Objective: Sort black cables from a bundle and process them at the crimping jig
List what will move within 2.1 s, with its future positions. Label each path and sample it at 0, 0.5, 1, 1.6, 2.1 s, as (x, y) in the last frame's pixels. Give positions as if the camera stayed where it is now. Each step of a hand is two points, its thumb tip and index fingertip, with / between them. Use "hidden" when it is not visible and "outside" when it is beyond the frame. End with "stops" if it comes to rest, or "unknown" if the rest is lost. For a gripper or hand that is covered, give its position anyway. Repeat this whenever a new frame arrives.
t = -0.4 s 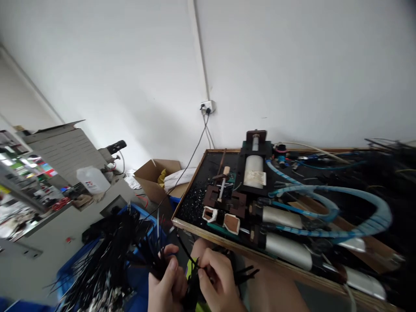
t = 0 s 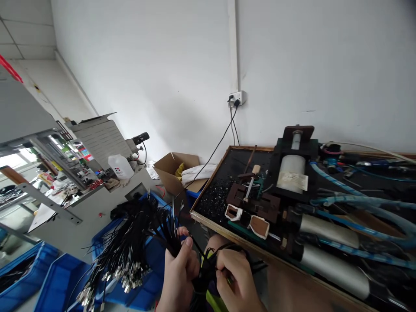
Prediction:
bundle of black cables: (174, 244) (165, 241) (167, 244) (171, 261) (190, 264)
single black cable: (207, 258) (206, 261) (209, 237) hidden hidden
single black cable: hidden hidden hidden (192, 238) (218, 250)
left hand: (190, 234)/(188, 235) (183, 229)/(179, 235) (184, 232)/(182, 225) (185, 251)/(185, 254) (200, 252)/(201, 262)
right hand: (217, 267)/(226, 278) (216, 268)/(223, 279) (211, 244)/(212, 255) (214, 245)/(212, 252) (218, 253)/(213, 264)

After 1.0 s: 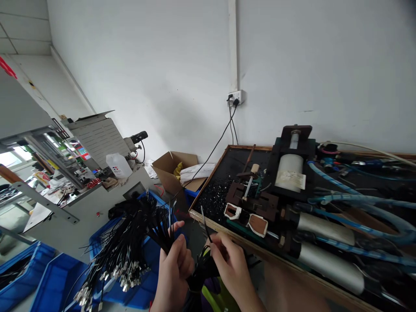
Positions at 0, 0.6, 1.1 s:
bundle of black cables: (166, 243) (171, 260) (189, 262)
single black cable: hidden (191, 236) (218, 249)
left hand: (184, 231)/(181, 223) (185, 250)/(184, 252) (200, 250)/(200, 260)
right hand: (210, 243)/(212, 254) (213, 244)/(211, 250) (217, 251)/(212, 262)

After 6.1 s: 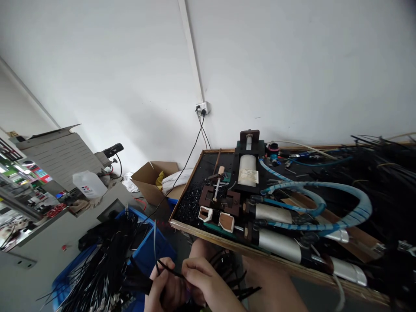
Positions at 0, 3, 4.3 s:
bundle of black cables: (148, 284) hidden (164, 261)
right hand: (181, 268)/(183, 277) (200, 248)/(192, 253) (210, 233)/(207, 246)

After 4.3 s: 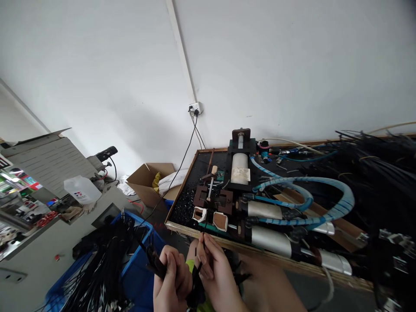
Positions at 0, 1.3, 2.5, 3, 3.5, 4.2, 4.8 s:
bundle of black cables: (158, 265) (114, 295) outside outside (154, 258) (174, 271) (169, 256)
single black cable: hidden hidden hidden hidden hidden (204, 251) (189, 243)
left hand: (170, 250)/(179, 267) (124, 272)/(129, 292) unknown
right hand: (203, 234)/(201, 246) outside/(141, 310) outside outside outside (204, 238)/(199, 238) (186, 248)/(177, 260)

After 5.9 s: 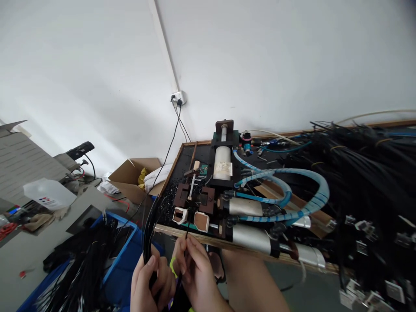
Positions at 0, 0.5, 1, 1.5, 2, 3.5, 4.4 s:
bundle of black cables: (148, 250) (153, 246) (153, 247) (156, 247) (151, 252) (138, 286) hidden
single black cable: (186, 237) (186, 235) (185, 236) (186, 235) (183, 239) (177, 262) hidden
left hand: (156, 251)/(158, 267) (161, 247)/(161, 266) (162, 248)/(163, 266) (163, 247)/(166, 264) (151, 258)/(160, 253) (141, 295)/(150, 272) unknown
right hand: (186, 236)/(182, 250) (189, 233)/(187, 252) (187, 234)/(187, 253) (188, 234)/(188, 252) (179, 238)/(176, 255) (179, 248)/(176, 229) (158, 282)/(157, 285)

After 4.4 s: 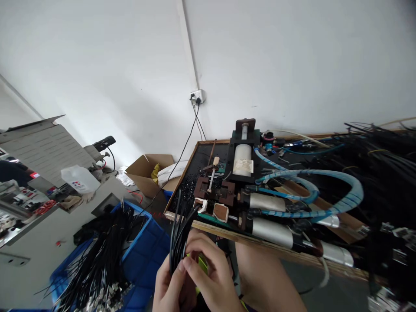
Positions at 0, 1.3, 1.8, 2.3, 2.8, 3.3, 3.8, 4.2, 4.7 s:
bundle of black cables: hidden (172, 235) (176, 234) (174, 236) (166, 240) (158, 242) (159, 240) (158, 238) (160, 236)
single black cable: (187, 251) (202, 230) (203, 228) (200, 228) (197, 234) (184, 255) (185, 256) (185, 254) (189, 244)
right hand: (185, 255)/(183, 259) (203, 232)/(197, 227) (204, 228)/(199, 227) (202, 225)/(195, 230) (196, 234)/(193, 247) (189, 272)/(209, 268) (190, 269)/(209, 267) (192, 266)/(210, 268) (192, 250)/(206, 258)

